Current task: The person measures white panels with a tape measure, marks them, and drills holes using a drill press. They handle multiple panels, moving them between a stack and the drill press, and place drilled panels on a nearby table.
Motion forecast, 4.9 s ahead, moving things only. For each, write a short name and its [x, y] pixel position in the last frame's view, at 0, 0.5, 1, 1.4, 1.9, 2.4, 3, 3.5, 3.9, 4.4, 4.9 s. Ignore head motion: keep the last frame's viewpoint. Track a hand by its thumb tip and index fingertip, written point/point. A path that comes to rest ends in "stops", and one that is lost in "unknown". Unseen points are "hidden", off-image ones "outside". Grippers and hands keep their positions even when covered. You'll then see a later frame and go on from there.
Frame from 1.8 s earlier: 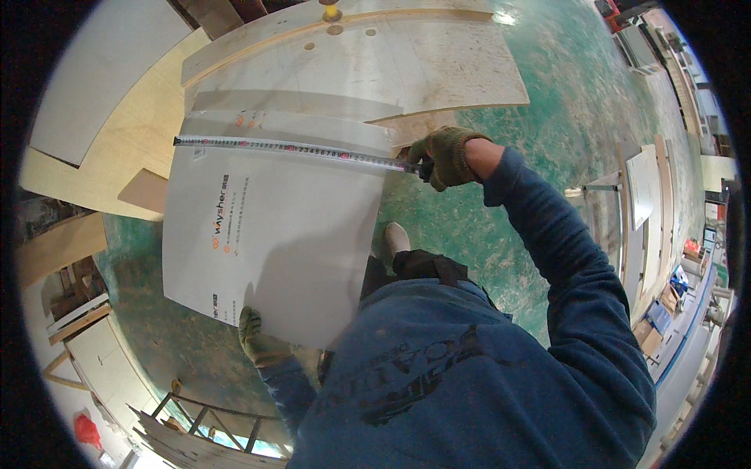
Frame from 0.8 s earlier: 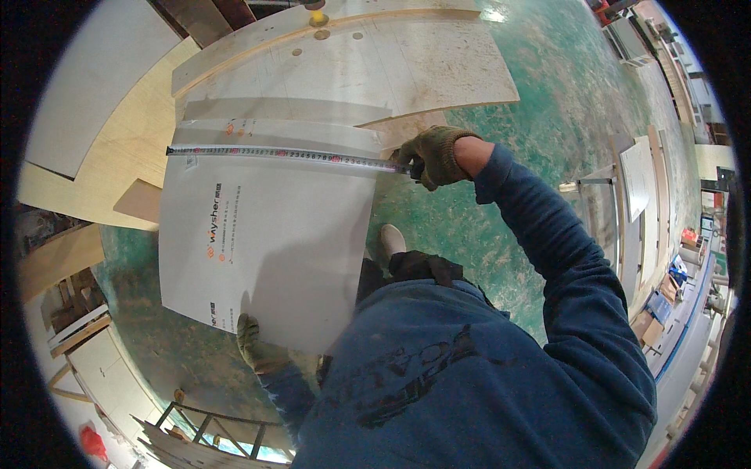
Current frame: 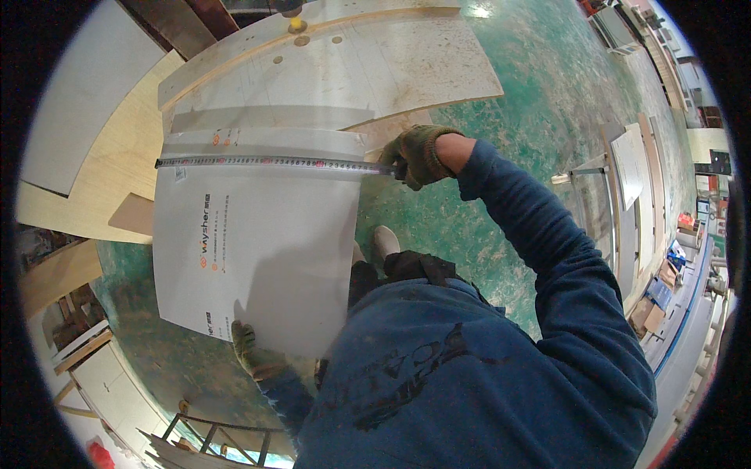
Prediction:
white panel with printed logo: [256, 243] [257, 239] [253, 231] [260, 222] [261, 226] [247, 226] [258, 219] [258, 217] [252, 224] [244, 244] [258, 232]
tape measure: [400, 169] [402, 167] [411, 160] [425, 136] [421, 121] [425, 122] [413, 142] [412, 145] [402, 141] [411, 132] [405, 106]
left hand: [244, 322]/[238, 304] [246, 326]/[219, 324] [251, 324]/[240, 313] [252, 315]/[241, 302] [236, 325]/[231, 313] [223, 318]/[217, 303] [239, 322]/[233, 309] [238, 319]/[231, 308] [229, 319]/[229, 309] [221, 313]/[220, 301] [214, 325]/[214, 304]
right hand: [418, 183]/[391, 173] [416, 184]/[393, 175] [419, 173]/[399, 160] [434, 147]/[415, 145] [431, 120]/[411, 125] [433, 124]/[413, 130] [425, 147]/[403, 154] [427, 147]/[400, 154] [411, 142]/[398, 147] [411, 135]/[401, 142] [413, 105]/[395, 110]

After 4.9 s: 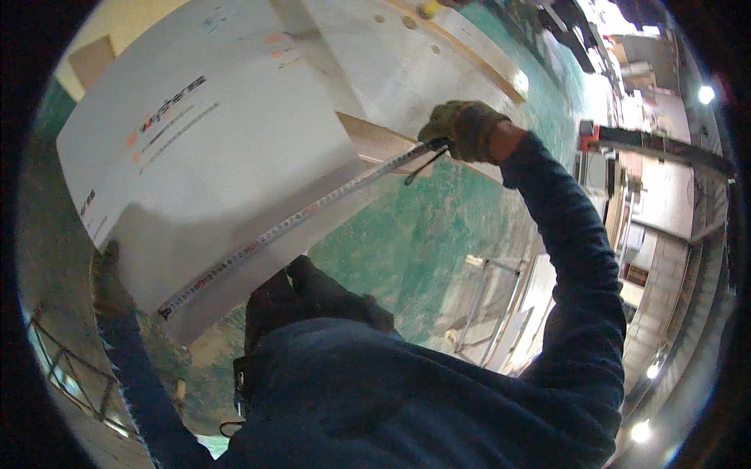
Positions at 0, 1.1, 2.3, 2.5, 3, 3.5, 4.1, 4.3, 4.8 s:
white panel with printed logo: [211, 164] [208, 165] [210, 156] [213, 149] [200, 158] [217, 146] [249, 153] [255, 149] [325, 181]
tape measure: [439, 142] [418, 150] [399, 264] [396, 262] [358, 157] hidden hidden hidden hidden
left hand: [108, 253]/[117, 223] [108, 251]/[118, 232] [117, 240]/[122, 226] [118, 236]/[120, 218] [109, 244]/[119, 234] [128, 253]/[144, 240] [93, 228]/[113, 207] [113, 212]/[116, 196] [184, 204]/[177, 212]
right hand: [445, 145]/[428, 138] [435, 153]/[406, 147] [396, 279]/[395, 251] [392, 271]/[390, 248] [354, 156]/[356, 147] [370, 161]/[374, 155] [326, 268]/[324, 265] [340, 255]/[334, 258] [401, 274]/[401, 270]

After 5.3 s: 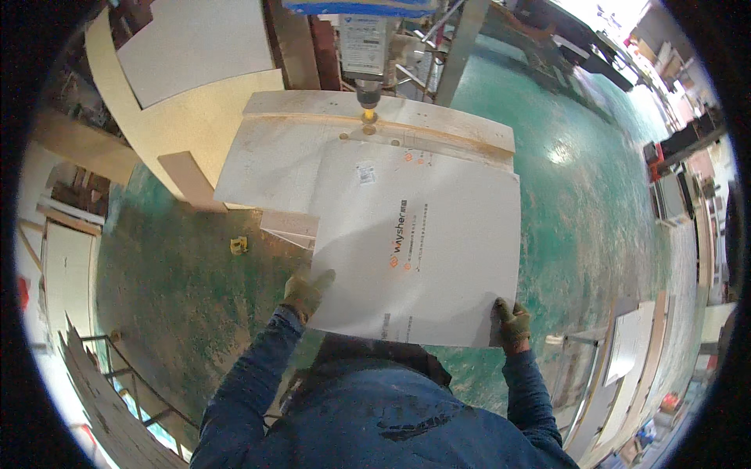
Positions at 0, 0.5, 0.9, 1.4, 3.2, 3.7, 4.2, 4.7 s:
white panel with printed logo: [419, 244] [416, 225] [411, 217] [410, 218] [406, 214] [406, 211] [413, 217] [414, 214]
drill press feed handle: hidden hidden hidden hidden [532, 40] [530, 42] [514, 28] [501, 21]
left hand: [327, 277]/[315, 259] [376, 215]/[355, 180] [371, 206]/[349, 172] [377, 207]/[352, 171] [377, 198]/[350, 162] stops
right hand: [496, 303]/[496, 305] [507, 283]/[505, 289] [502, 282]/[502, 287] [503, 279]/[501, 288] outside outside outside [466, 1]/outside

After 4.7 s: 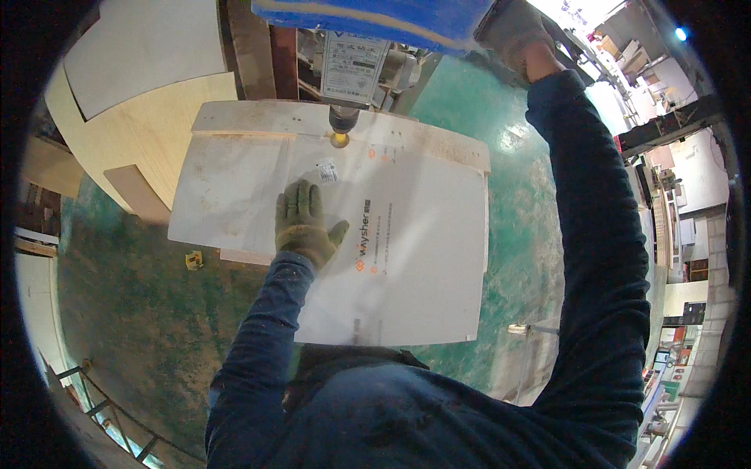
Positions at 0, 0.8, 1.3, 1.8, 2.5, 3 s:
drill press feed handle: [490, 33] [441, 95] [436, 98] [427, 105] [446, 61] [462, 24]
right hand: [470, 16]/[469, 11] [427, 115]/[436, 124] [419, 120]/[425, 128] [410, 127]/[414, 130] [518, 66]/[523, 40] [463, 299]/[459, 299]

